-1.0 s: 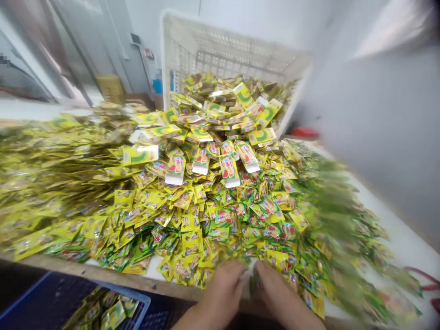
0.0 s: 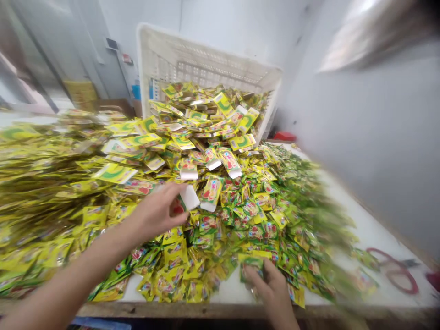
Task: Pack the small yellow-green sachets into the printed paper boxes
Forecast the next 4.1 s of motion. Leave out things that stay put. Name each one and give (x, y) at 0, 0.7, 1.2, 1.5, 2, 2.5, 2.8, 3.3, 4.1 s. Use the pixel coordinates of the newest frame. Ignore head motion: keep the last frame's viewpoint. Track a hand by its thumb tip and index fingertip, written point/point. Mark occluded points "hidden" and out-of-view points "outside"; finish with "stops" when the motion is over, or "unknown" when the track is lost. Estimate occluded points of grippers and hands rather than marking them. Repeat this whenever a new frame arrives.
yellow printed paper box: (184, 201) (226, 270) outside outside outside outside outside outside outside
bunch of yellow-green sachets: (252, 269) (235, 260) hidden hidden hidden hidden hidden hidden hidden
left hand: (186, 209)/(188, 191) (229, 277)/(229, 252) outside/(232, 324) (222, 327)/(234, 318) (218, 319)/(221, 318) (223, 324)/(225, 326) outside outside outside/(224, 320)
right hand: (248, 266)/(247, 264) (234, 267)/(231, 270) outside (234, 315)/(233, 313) (226, 316)/(222, 323) (222, 323)/(230, 328) (221, 324)/(230, 328) outside outside

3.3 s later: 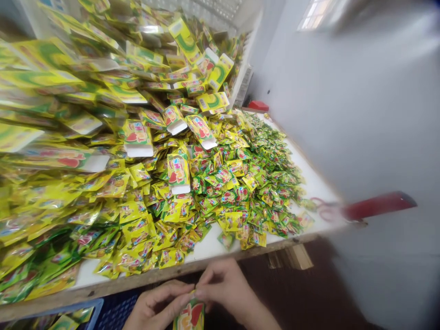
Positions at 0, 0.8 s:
yellow printed paper box: (190, 313) (190, 323)
left hand: (190, 295)/(195, 290) (192, 308)/(196, 278)
right hand: (195, 293)/(202, 290) (196, 312)/(200, 296)

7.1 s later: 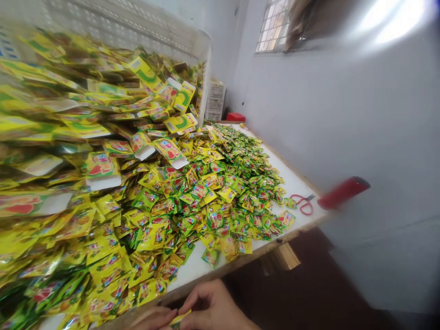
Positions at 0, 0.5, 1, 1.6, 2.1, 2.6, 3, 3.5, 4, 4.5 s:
yellow printed paper box: (179, 322) outside outside outside outside outside outside outside outside outside
right hand: (178, 327)/(183, 313) (183, 319)/(185, 312) (177, 326)/(179, 325) (182, 319)/(192, 319) outside/(185, 321) (186, 321)/(189, 319) (197, 327)/(192, 326) outside/(182, 328) outside (195, 326)/(200, 299)

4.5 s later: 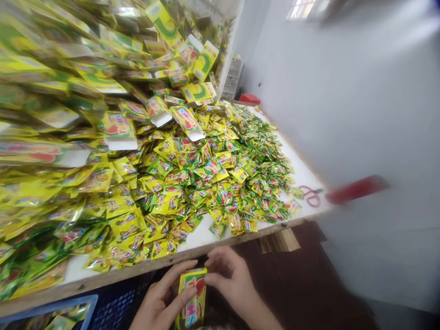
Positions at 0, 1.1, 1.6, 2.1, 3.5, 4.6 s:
yellow printed paper box: (188, 122) (188, 122) (188, 122) (188, 122) (212, 218) (195, 286)
bunch of yellow-green sachets: hidden hidden hidden (227, 209) (237, 202) hidden
left hand: (193, 287)/(196, 266) (198, 291)/(203, 280) unknown
right hand: (203, 283)/(208, 262) (203, 288)/(202, 289) (181, 235)/(172, 233) (224, 205)/(221, 200) (236, 201)/(233, 198) (209, 256)/(207, 257)

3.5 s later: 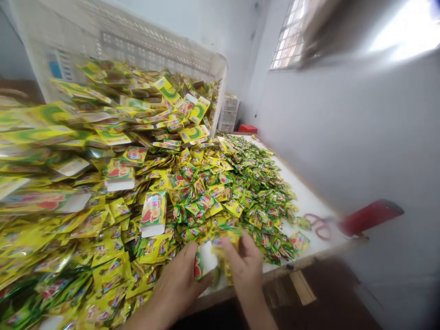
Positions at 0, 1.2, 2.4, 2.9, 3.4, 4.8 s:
yellow printed paper box: (203, 261) outside outside hidden hidden hidden
bunch of yellow-green sachets: hidden hidden hidden (230, 249) (225, 251) (216, 234)
left hand: (206, 269)/(199, 258) outside/(193, 326) unknown
right hand: (226, 242)/(225, 237) (196, 316)/(195, 317) outside (228, 241)/(233, 238) (232, 262)/(229, 251) (216, 233)/(220, 227)

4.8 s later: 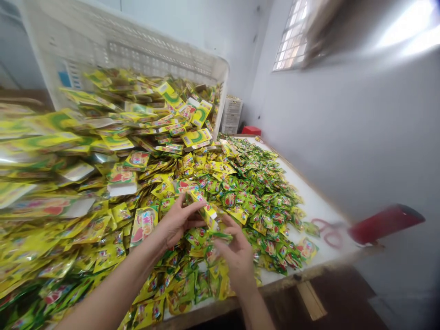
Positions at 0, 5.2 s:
yellow printed paper box: (203, 209) (185, 190)
left hand: (207, 202)/(201, 196) (156, 217)/(156, 204)
right hand: (218, 241)/(222, 234) (253, 254)/(255, 245)

